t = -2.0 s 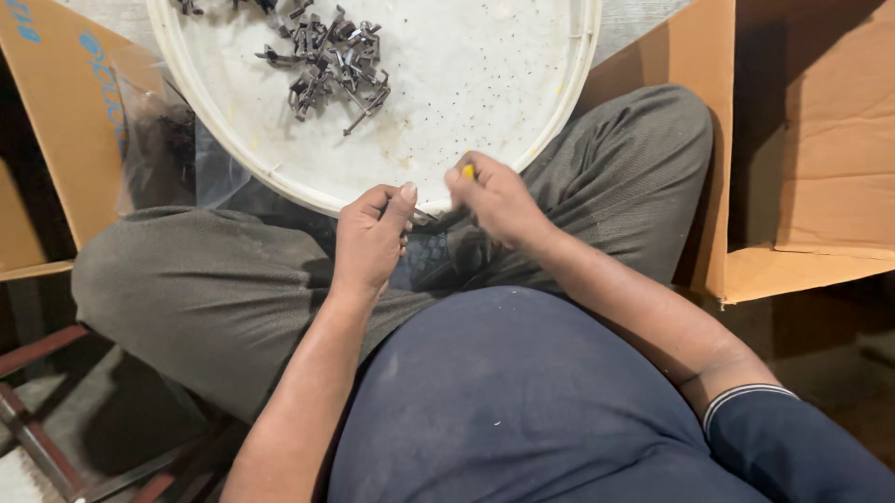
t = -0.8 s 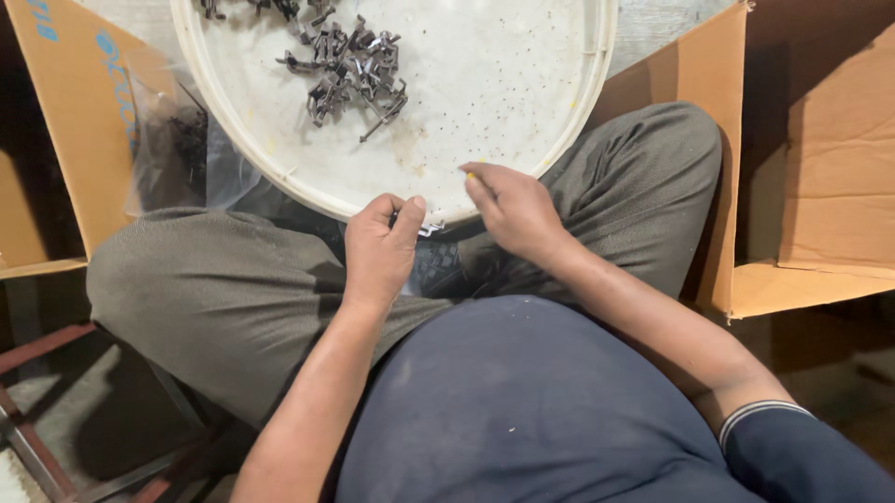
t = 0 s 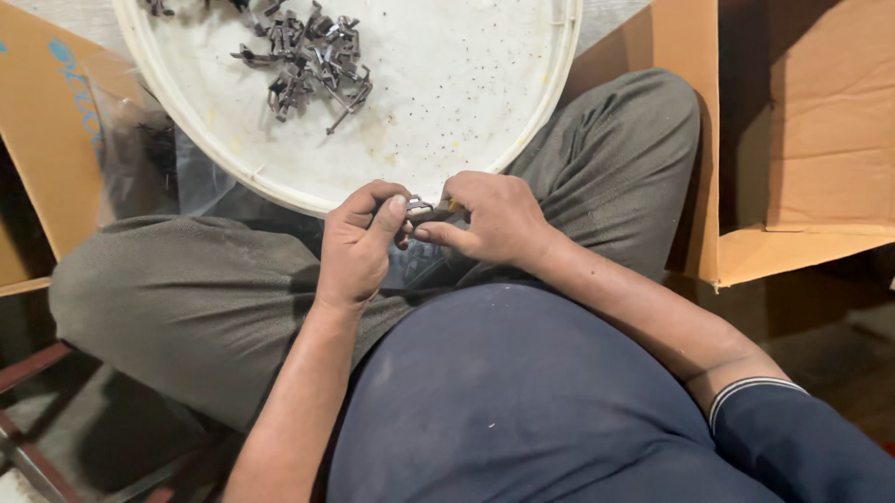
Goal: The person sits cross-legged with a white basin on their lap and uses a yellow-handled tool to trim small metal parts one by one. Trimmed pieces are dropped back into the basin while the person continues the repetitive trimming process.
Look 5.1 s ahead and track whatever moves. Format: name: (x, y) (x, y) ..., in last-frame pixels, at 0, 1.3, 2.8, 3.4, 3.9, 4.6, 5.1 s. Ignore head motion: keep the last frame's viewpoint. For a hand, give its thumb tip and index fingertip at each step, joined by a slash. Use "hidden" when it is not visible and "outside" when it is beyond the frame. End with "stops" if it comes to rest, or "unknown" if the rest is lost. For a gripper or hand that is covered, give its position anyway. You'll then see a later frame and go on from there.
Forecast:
small dark metal clip: (418, 208) (418, 206) (426, 211) (422, 214) (427, 208) (418, 225) (423, 229)
left hand: (400, 199)/(411, 199) (404, 201)/(412, 212) (409, 201)/(419, 217) (407, 198)/(415, 213) (410, 203)/(423, 214) (405, 195)/(414, 211) (414, 195)/(419, 217)
right hand: (422, 233)/(457, 209) (426, 211)/(466, 197) (428, 218)/(471, 206) (427, 218)/(469, 210) (434, 199)/(431, 195) (427, 250)/(436, 200) (424, 261)/(459, 223)

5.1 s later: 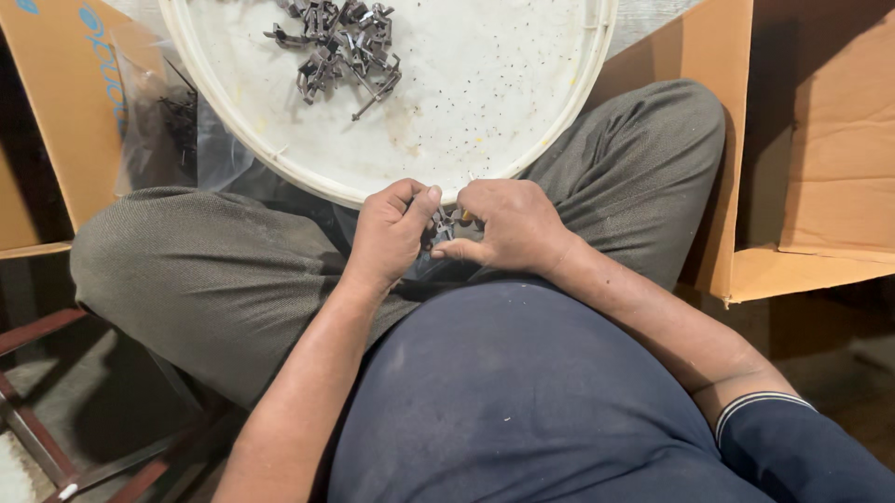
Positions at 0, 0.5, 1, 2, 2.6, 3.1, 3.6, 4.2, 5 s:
small dark metal clip: (442, 224) (441, 223) (431, 215) (429, 222) (439, 225) (445, 227) (425, 215) (446, 232) (450, 229)
left hand: (436, 189)/(438, 211) (435, 188)/(437, 210) (425, 182)/(431, 204) (426, 185)/(430, 206) (422, 192)/(424, 201) (444, 201)/(441, 219) (415, 197)/(421, 206) (435, 204)/(440, 216) (442, 207)/(451, 220)
right hand: (440, 255)/(478, 220) (443, 246)/(468, 220) (458, 217)/(441, 198) (455, 223)/(443, 210) (460, 206)/(457, 202) (455, 230)/(462, 232) (481, 208)/(470, 194) (443, 279)/(483, 233) (448, 248)/(468, 211)

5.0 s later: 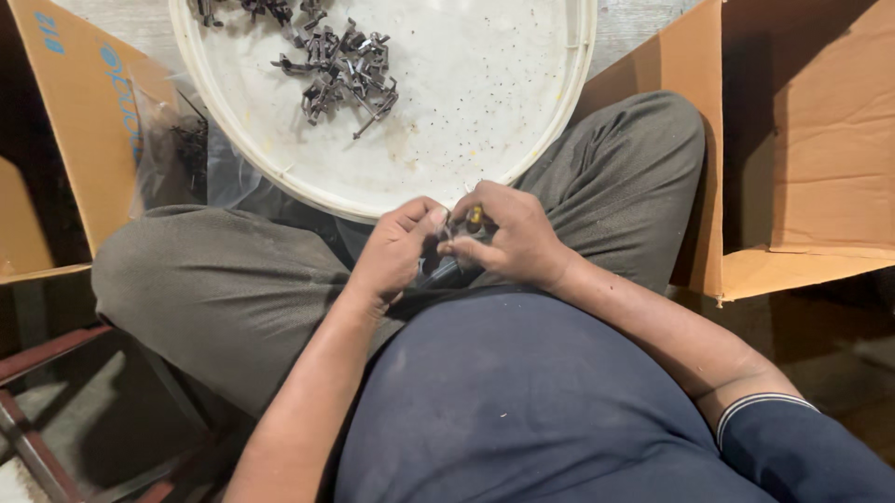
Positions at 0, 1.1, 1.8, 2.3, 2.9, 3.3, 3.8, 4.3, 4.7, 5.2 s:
yellow-handled trimming knife: (475, 217) (480, 223) (475, 220) (486, 218) (438, 208) (425, 106) (72, 37) outside (428, 109) (475, 156)
small dark metal clip: (446, 232) (454, 227) (452, 227) (456, 233) (406, 226) (383, 195) (387, 203) (393, 200) (388, 209) hidden
thin dark scrap stick: (372, 122) (372, 122) (372, 122) (372, 122) (372, 122) (362, 139) (63, 69) hidden hidden hidden
small dark metal clip: hidden hidden hidden hidden hidden hidden hidden hidden (408, 111) (432, 149)
left hand: (438, 211)/(448, 224) (444, 218)/(452, 238) (443, 218)/(448, 241) (447, 220)/(444, 240) (386, 195)/(392, 198) (399, 195)/(396, 188) (400, 202)/(394, 186) (397, 199)/(402, 186) (402, 195)/(409, 195) (390, 182)/(398, 178)
right hand: (444, 248)/(462, 213) (443, 243)/(488, 228) (445, 243)/(483, 224) (467, 246)/(465, 234) (422, 221)/(417, 200) (365, 145)/(364, 138) (64, 77)/(65, 44) outside (405, 133)/(430, 103) (441, 140)/(447, 144)

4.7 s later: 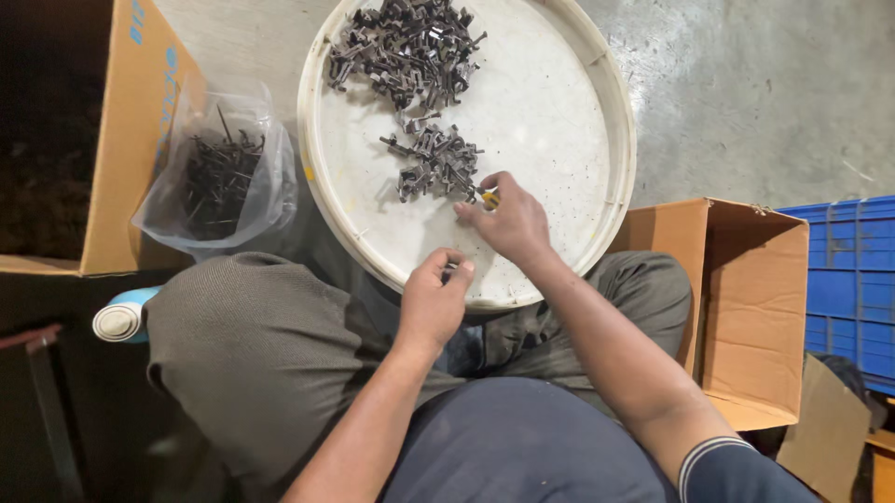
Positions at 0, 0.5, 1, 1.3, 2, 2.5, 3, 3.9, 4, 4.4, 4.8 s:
yellow-handled trimming knife: (489, 198) (524, 247) (536, 256) (526, 267) (537, 266) (528, 274) (528, 281) (539, 272) stops
small dark metal clip: (471, 194) (491, 232) (501, 264) (496, 275) (501, 265) (506, 270) stops
left hand: (468, 265)/(468, 265) (459, 250)/(460, 248) (495, 252)/(491, 268) (496, 254)/(486, 277) (495, 254)/(491, 256) (499, 262)/(499, 264) (500, 265)/(500, 268) (497, 260)/(492, 273) stops
right hand: (465, 211)/(490, 194) (503, 228)/(502, 232) (514, 266)/(510, 251) (515, 274)/(511, 266) (516, 274)/(516, 265) (501, 286)/(527, 281) (502, 287)/(528, 288) (512, 278)/(540, 279) stops

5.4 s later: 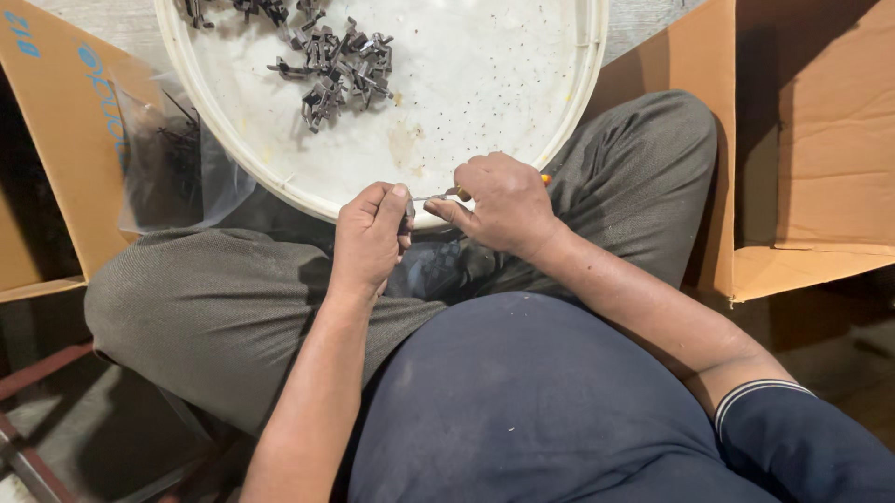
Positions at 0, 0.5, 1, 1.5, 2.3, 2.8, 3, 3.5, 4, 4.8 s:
yellow-handled trimming knife: (466, 190) (465, 194) (465, 190) (464, 196) (459, 199) (463, 183) (461, 182) (457, 189) (455, 196) (451, 203)
left hand: (400, 186)/(410, 212) (398, 184)/(410, 210) (398, 185)/(408, 210) (399, 185)/(409, 210) (391, 182)/(401, 205) (395, 187)/(406, 199) (395, 189)/(413, 198) (413, 192)/(420, 208) (421, 201)/(422, 211) (417, 200)/(419, 213)
right hand: (427, 205)/(470, 199) (427, 205)/(471, 200) (426, 205)/(470, 197) (428, 205)/(468, 202) (431, 201)/(441, 192) (435, 198)/(437, 187) (434, 190)/(433, 188) (432, 218)/(458, 191) (439, 219)/(458, 200) (435, 219)/(459, 210)

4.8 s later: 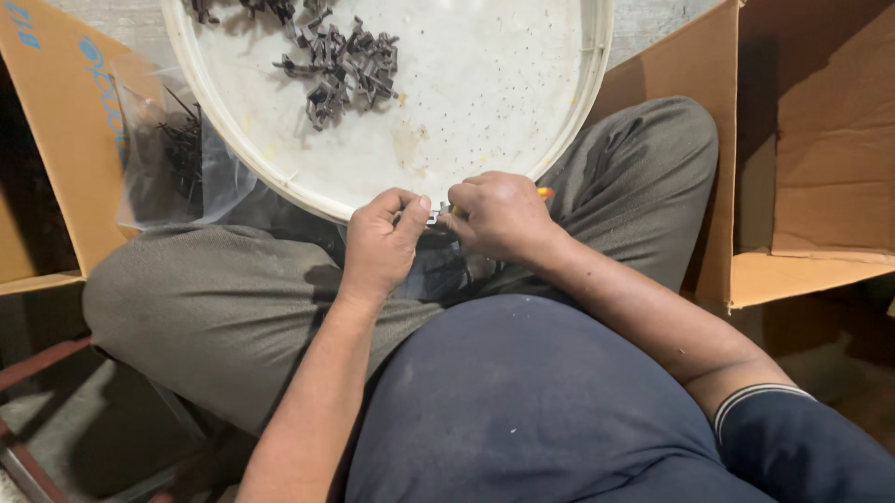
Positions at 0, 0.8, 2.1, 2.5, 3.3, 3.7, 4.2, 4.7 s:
yellow-handled trimming knife: (459, 208) (456, 205) (460, 221) (465, 229) (467, 229) (469, 232) (469, 234) (469, 217)
small dark metal clip: (436, 214) (435, 230) (440, 238) (445, 244) (448, 243) (450, 243) (443, 244) (446, 233)
left hand: (427, 205)/(428, 217) (434, 218)/(430, 215) (433, 203)/(439, 222) (442, 208)/(444, 230) (446, 210)/(447, 231) (450, 209)/(450, 230) (445, 206)/(447, 227) (442, 205)/(449, 226)
right hand: (443, 223)/(467, 216) (446, 209)/(449, 211) (442, 263)/(479, 232) (445, 270)/(482, 235) (444, 268)/(481, 235) (444, 271)/(481, 236) (449, 270)/(475, 238) (452, 232)/(458, 235)

